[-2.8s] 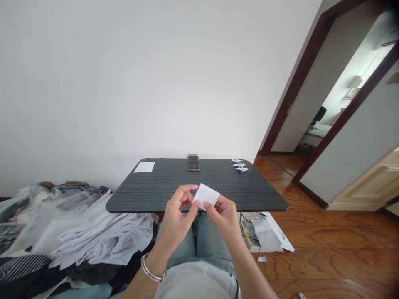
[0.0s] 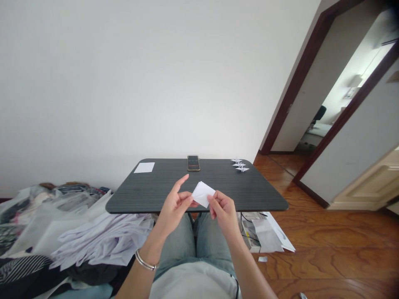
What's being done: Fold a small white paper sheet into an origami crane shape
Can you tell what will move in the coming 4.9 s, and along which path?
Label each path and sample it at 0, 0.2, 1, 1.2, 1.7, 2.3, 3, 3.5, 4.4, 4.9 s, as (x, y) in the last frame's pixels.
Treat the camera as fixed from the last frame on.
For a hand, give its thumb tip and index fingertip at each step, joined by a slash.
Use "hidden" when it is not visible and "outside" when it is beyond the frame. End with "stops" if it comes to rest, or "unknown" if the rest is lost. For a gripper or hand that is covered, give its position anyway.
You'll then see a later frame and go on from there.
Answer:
folded white paper: (203, 194) (201, 195) (202, 195) (200, 196) (199, 196) (199, 204) (198, 197) stops
left hand: (196, 196)/(189, 176) (202, 200)/(192, 178) (194, 197)/(185, 176) (199, 198)/(185, 176) (201, 201)/(186, 176) (200, 208)/(194, 183) (199, 196)/(194, 182) (199, 198)/(196, 184) (198, 207)/(199, 195) (196, 202)/(199, 196)
right hand: (208, 195)/(213, 207) (206, 196)/(211, 208) (207, 195)/(213, 207) (206, 195)/(210, 206) (201, 202)/(205, 208) (206, 198)/(207, 203) (204, 196)/(206, 204) (207, 193)/(209, 201) (204, 202)/(204, 195) (202, 205)/(202, 198)

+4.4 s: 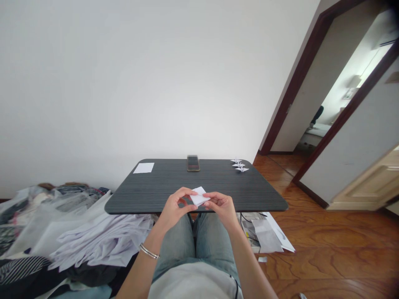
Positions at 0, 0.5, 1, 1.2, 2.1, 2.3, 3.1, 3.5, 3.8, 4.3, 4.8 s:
left hand: (197, 208)/(198, 196) (195, 202)/(198, 196) (197, 205)/(198, 204) (196, 201)/(195, 203) (196, 196)/(191, 203) (195, 195)/(190, 201) (195, 198)/(194, 203) (194, 201)/(195, 201) (194, 201)/(195, 200) (194, 202)/(194, 200) (197, 201)/(196, 203)
right hand: (203, 203)/(203, 196) (201, 206)/(201, 199) (202, 205)/(204, 203) (201, 205)/(203, 203) (201, 200)/(204, 202) (206, 195)/(203, 195) (205, 198)/(202, 203) (205, 200)/(205, 198) stops

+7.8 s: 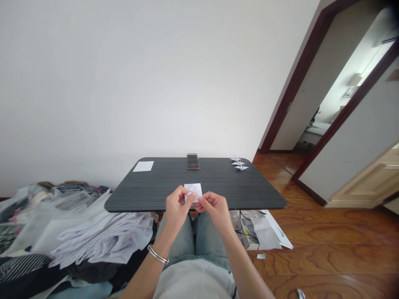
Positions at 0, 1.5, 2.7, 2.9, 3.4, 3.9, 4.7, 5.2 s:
folded white paper: (194, 192) (199, 195) (197, 196) (199, 195) (200, 196) (201, 197) (202, 196) (204, 195)
left hand: (195, 194)/(191, 199) (198, 196)/(191, 195) (197, 194)/(192, 187) (197, 194)/(194, 185) (198, 196)/(194, 191) (199, 196)/(194, 192) (201, 199)/(195, 205) (197, 194)/(196, 205)

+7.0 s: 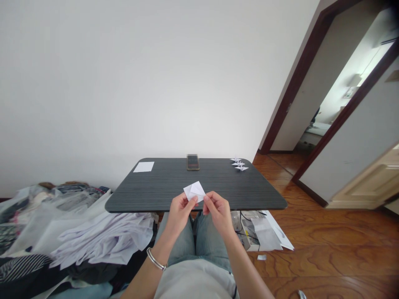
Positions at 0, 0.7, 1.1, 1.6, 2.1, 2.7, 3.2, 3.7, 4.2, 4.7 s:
folded white paper: (195, 192) (193, 195) (192, 195) (192, 196) (196, 197) stops
left hand: (200, 196)/(202, 195) (201, 198)/(200, 201) (201, 198)/(199, 201) (202, 201)/(201, 206) (196, 203)/(192, 210) (192, 197)/(194, 199) (200, 200)/(198, 207) stops

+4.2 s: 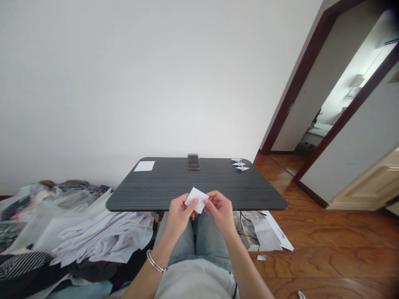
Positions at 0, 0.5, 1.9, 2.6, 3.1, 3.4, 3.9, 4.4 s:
left hand: (199, 199)/(199, 207) (199, 198)/(199, 206) (199, 200)/(197, 210) (204, 203)/(197, 202) (198, 198)/(198, 196) (201, 202)/(200, 194) (203, 204)/(198, 192) (202, 203)/(196, 193)
right hand: (204, 199)/(205, 200) (207, 199)/(204, 202) (208, 197)/(208, 207) (204, 201)/(206, 208) (208, 196)/(209, 204) (205, 198)/(208, 206) stops

